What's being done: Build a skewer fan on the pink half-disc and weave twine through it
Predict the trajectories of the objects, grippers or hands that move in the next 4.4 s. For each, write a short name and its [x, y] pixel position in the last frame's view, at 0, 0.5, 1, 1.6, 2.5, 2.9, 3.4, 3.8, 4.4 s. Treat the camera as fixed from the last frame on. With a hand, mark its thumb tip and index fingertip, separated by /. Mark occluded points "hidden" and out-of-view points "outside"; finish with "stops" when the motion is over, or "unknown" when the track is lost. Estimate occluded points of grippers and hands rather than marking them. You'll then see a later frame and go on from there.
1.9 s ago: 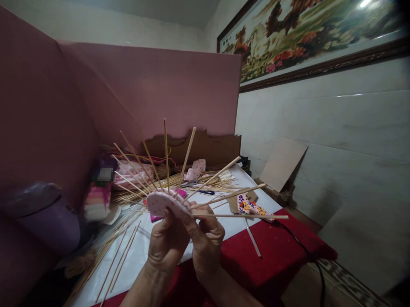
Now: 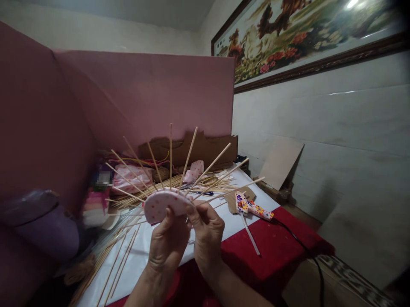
pink half-disc with skewer fan: [168, 203] [168, 190] [182, 203] [189, 189] [186, 203] [184, 207] [187, 206] [184, 205] [182, 198]
left hand: [171, 204]/[175, 193] [163, 206]/[160, 198] [175, 213]/[177, 204] [185, 213]/[188, 223] [170, 215]/[176, 207] [174, 216]/[174, 206] [178, 217]/[173, 206] [171, 214]/[173, 204] [170, 206]/[169, 203]
right hand: [189, 206]/[189, 212] [194, 186]/[197, 190] [207, 193]/[204, 197] [214, 188]/[214, 192] [205, 196]/[209, 199] [207, 195]/[209, 196] [204, 199]/[207, 198] [204, 198]/[206, 200] [201, 198]/[204, 197]

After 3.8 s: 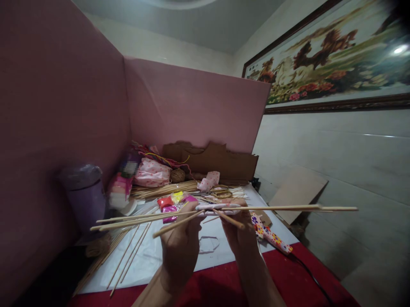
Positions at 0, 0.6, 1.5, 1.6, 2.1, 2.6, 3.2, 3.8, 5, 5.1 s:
left hand: [199, 214]/[200, 205] [197, 206]/[193, 204] [202, 207]/[193, 206] [202, 207]/[193, 206] [202, 207]/[190, 210] [202, 207]/[193, 208] [201, 208]/[192, 210] stops

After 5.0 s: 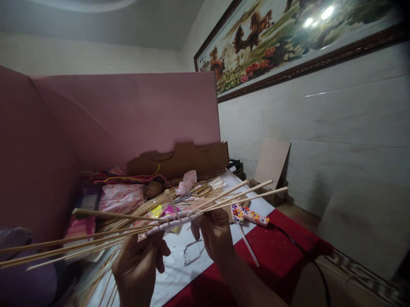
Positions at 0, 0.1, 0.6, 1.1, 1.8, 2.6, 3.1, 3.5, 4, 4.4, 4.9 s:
pink half-disc with skewer fan: [172, 222] [172, 222] [172, 223] [172, 223] [173, 222] [173, 221] [172, 214] [155, 192] [157, 209] stops
left hand: [163, 229]/[157, 235] [162, 230]/[156, 237] [163, 231]/[153, 240] [162, 230]/[154, 240] [163, 231]/[152, 244] [163, 231]/[154, 240] [164, 222]/[156, 227] [148, 199]/[143, 201] [150, 214]/[146, 215] stops
right hand: [195, 217]/[196, 215] [196, 217]/[196, 215] [196, 218]/[197, 214] [198, 220]/[197, 214] [198, 215]/[197, 213] [198, 214]/[196, 212] [193, 208]/[195, 210] [173, 186]/[178, 186] [173, 203]/[178, 203] stops

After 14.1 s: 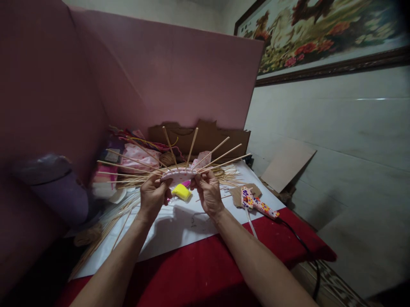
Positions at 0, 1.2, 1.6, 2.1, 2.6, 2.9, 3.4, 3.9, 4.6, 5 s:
left hand: [173, 179]/[167, 180] [173, 178]/[167, 178] [173, 178]/[167, 178] [172, 179]/[167, 179] [171, 179]/[167, 180] [171, 178]/[167, 180] [172, 178]/[166, 180] [170, 177]/[165, 176] [169, 180]/[161, 170] [172, 178]/[166, 173]
right hand: [196, 174]/[199, 176] [196, 174]/[199, 175] [196, 174]/[199, 174] [195, 174]/[199, 175] [195, 174]/[198, 175] [195, 174]/[198, 175] [194, 175]/[196, 171] [192, 177]/[195, 171] [190, 179]/[190, 173] [188, 179]/[190, 175]

